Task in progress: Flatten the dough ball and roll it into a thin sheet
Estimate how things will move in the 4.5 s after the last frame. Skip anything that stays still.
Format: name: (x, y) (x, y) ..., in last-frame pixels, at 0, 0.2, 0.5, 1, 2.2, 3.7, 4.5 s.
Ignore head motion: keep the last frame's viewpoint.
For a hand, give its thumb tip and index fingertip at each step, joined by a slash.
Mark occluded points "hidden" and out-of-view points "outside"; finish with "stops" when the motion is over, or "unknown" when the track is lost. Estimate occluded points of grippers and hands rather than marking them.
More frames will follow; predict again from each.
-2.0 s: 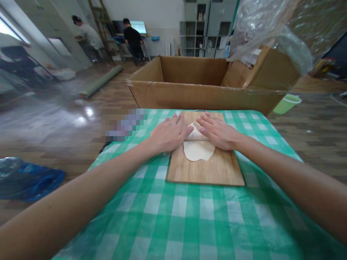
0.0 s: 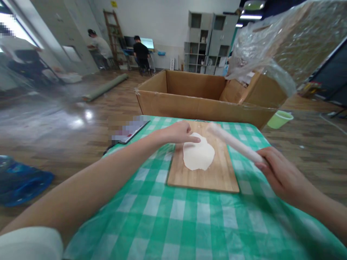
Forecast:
flattened dough sheet: (198, 152) (198, 152) (197, 153) (196, 149) (200, 160) (207, 167) (203, 166)
wooden rolling pin: (239, 146) (241, 121) (220, 110) (224, 114) (225, 120) (242, 167) (242, 167)
left hand: (200, 141)/(190, 138) (204, 148)/(192, 140) (203, 148)/(192, 138) (202, 138)/(196, 133) (206, 149)/(201, 140) (207, 139)/(205, 141) (206, 139)/(203, 143)
right hand: (255, 164)/(252, 163) (250, 141)/(249, 147) (224, 122)/(223, 131) (226, 127)/(223, 134) (231, 130)/(235, 136) (211, 139)/(207, 142) (208, 141)/(207, 145)

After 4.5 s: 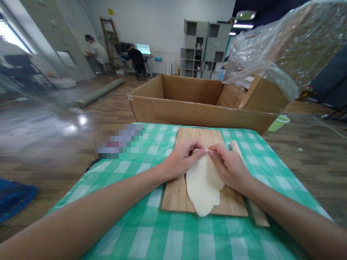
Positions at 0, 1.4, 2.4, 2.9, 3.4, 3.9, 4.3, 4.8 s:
flattened dough sheet: (204, 183) (202, 182) (203, 180) (202, 182) (198, 179) (199, 172) stops
left hand: (207, 151)/(203, 155) (206, 151)/(203, 156) (206, 152)/(204, 149) (210, 158)/(204, 157) (208, 156)/(204, 156) (209, 158)/(205, 162) (210, 158)/(206, 164) (208, 157)/(201, 163)
right hand: (209, 153)/(208, 157) (210, 154)/(209, 157) (210, 153)/(209, 156) (209, 153)/(205, 154) (206, 154)/(205, 156) (209, 152)/(206, 151) (210, 150)/(208, 155) (210, 148)/(214, 160)

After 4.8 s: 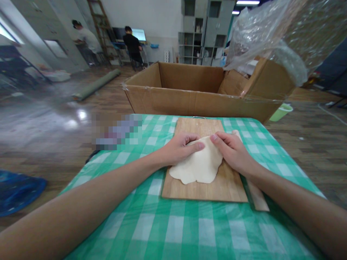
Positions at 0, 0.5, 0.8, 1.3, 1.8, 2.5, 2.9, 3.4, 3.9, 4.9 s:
flattened dough sheet: (198, 162) (195, 167) (195, 169) (196, 170) (197, 172) (198, 169) (197, 170) (199, 162) (204, 160) (206, 170)
left hand: (208, 146)/(200, 153) (208, 141)/(207, 144) (202, 137)/(200, 145) (208, 144)/(201, 147) (208, 148)/(207, 148) (209, 148)/(203, 155) (210, 151)/(201, 158) (207, 144)/(201, 154) (208, 146)/(202, 153) (209, 148)/(202, 156)
right hand: (210, 137)/(214, 149) (204, 147)/(209, 156) (203, 148)/(212, 158) (207, 143)/(209, 152) (207, 143)/(212, 153) (208, 143)/(208, 150) (206, 144)/(210, 155) (210, 138)/(215, 152) (209, 139)/(215, 152) (206, 145)/(210, 156)

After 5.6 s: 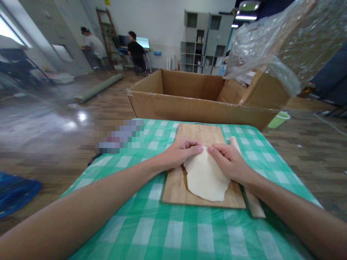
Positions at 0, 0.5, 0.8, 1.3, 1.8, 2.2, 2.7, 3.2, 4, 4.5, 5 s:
flattened dough sheet: (207, 174) (207, 156) (205, 167) (206, 163) (208, 164) (208, 164) (209, 161) (211, 169) (207, 164) stops
left hand: (207, 150)/(202, 157) (209, 151)/(206, 144) (210, 153)/(204, 159) (206, 147)/(203, 155) (204, 144)/(200, 152) (202, 143)/(199, 151) (203, 146)/(201, 153) (208, 150)/(202, 156) (204, 158)/(206, 158) (205, 153)/(202, 159) (205, 153)/(201, 159)
right hand: (207, 149)/(214, 162) (214, 139)/(214, 147) (208, 144)/(206, 151) (205, 152)/(204, 149) (206, 154)/(205, 152) (206, 155)/(204, 152) (208, 151)/(205, 148) (209, 149)/(208, 141) (208, 147)/(210, 152) (208, 146)/(209, 151) (211, 143)/(213, 146)

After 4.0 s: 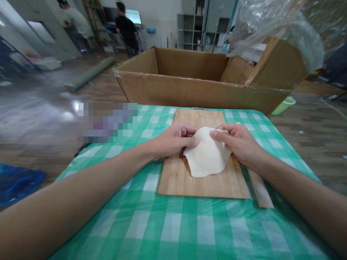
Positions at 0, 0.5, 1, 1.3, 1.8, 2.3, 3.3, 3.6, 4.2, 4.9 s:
flattened dough sheet: (208, 153) (207, 155) (208, 153) (208, 158) (204, 153) (206, 159) (200, 155) (200, 159) (199, 165) (199, 162)
left hand: (204, 146)/(207, 146) (205, 141)/(201, 148) (206, 140)/(200, 147) (212, 143)/(204, 150) (207, 136)/(198, 146) (210, 143)/(201, 150) (205, 135)/(208, 135) (204, 136)/(207, 137) (206, 140)/(205, 142) (205, 138)/(204, 141)
right hand: (209, 134)/(211, 140) (209, 133)/(210, 138) (212, 129)/(214, 133) (208, 134)/(208, 136) (211, 128)/(213, 133) (207, 135)/(206, 140) (206, 141)/(202, 128) (205, 140)/(203, 131) (206, 141)/(204, 144) (203, 140)/(208, 136)

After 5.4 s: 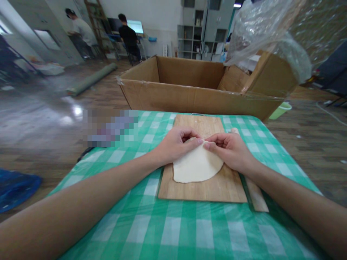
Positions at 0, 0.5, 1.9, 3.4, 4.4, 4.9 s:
flattened dough sheet: (197, 163) (199, 159) (197, 158) (204, 143) (206, 153) (203, 152)
left hand: (204, 141)/(201, 144) (204, 137)/(202, 141) (203, 137)/(200, 142) (203, 132)/(199, 140) (200, 148)/(204, 141) (202, 149)/(200, 132)
right hand: (203, 146)/(203, 146) (208, 139)/(205, 136) (204, 141)/(203, 147) (205, 137)/(206, 147) (213, 131)/(210, 126) (234, 167)/(257, 178)

